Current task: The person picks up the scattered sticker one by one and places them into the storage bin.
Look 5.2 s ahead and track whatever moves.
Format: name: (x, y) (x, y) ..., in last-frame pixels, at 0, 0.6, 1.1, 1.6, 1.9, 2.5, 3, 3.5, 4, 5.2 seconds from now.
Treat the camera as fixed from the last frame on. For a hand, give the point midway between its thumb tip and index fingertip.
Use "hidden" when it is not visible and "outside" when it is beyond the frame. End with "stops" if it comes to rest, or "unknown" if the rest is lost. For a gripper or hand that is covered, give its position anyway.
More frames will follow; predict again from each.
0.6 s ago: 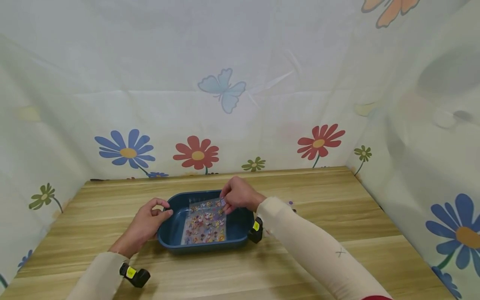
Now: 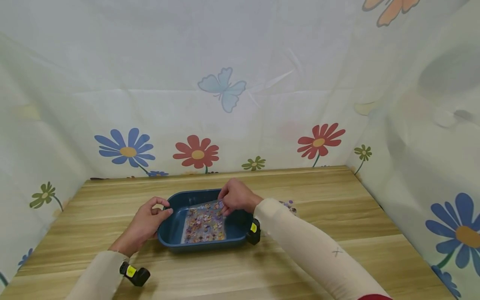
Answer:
right hand: (216, 201) (217, 204) (217, 207) (220, 209) (222, 207) (229, 198) (241, 195) (251, 198) (273, 200) (282, 194)

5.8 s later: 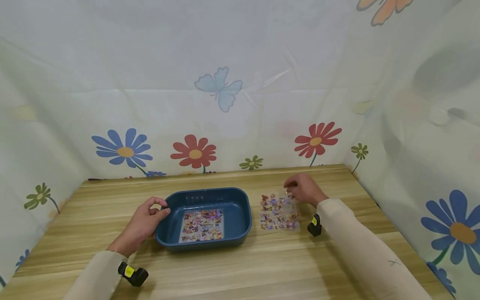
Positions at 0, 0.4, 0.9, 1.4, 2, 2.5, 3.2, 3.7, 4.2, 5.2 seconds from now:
clear cartoon sticker sheet: (279, 212) (282, 209) (281, 204) (281, 203) (279, 201) (271, 202) (259, 204) (246, 205) (231, 205) (213, 207)
right hand: (281, 186) (282, 184) (282, 182) (282, 181) (279, 179) (274, 180) (263, 181) (253, 181) (241, 183) (223, 187)

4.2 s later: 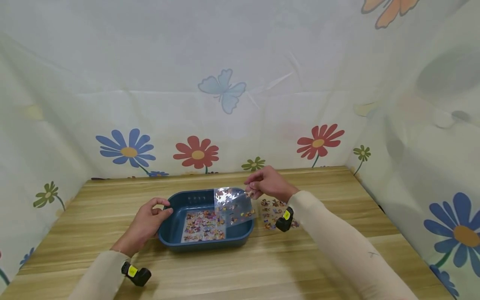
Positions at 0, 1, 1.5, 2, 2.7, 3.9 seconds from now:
clear cartoon sticker sheet: (234, 206) (216, 208) (208, 211) (205, 216) (203, 223) (204, 226)
right hand: (243, 184) (225, 187) (217, 189) (212, 194) (214, 201) (221, 199)

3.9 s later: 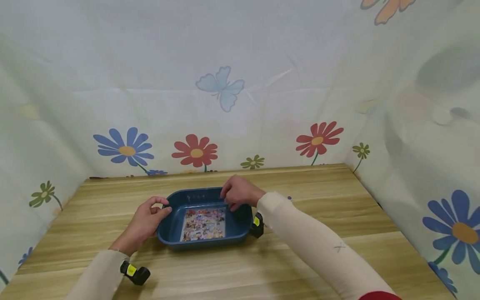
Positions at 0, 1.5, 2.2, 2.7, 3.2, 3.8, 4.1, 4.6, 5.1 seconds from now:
clear cartoon sticker sheet: (274, 219) (274, 219) (280, 209) (281, 209) (280, 210) (282, 204) (282, 201) (275, 200) (264, 202)
right hand: (220, 198) (269, 192) (284, 197) (280, 195) (279, 191) (282, 186) (282, 182) (274, 181) (265, 182)

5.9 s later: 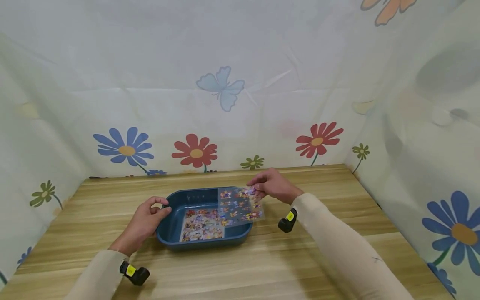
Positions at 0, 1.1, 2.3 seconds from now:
clear cartoon sticker sheet: (240, 206) (208, 209) (203, 221)
right hand: (247, 184) (218, 189) (214, 199)

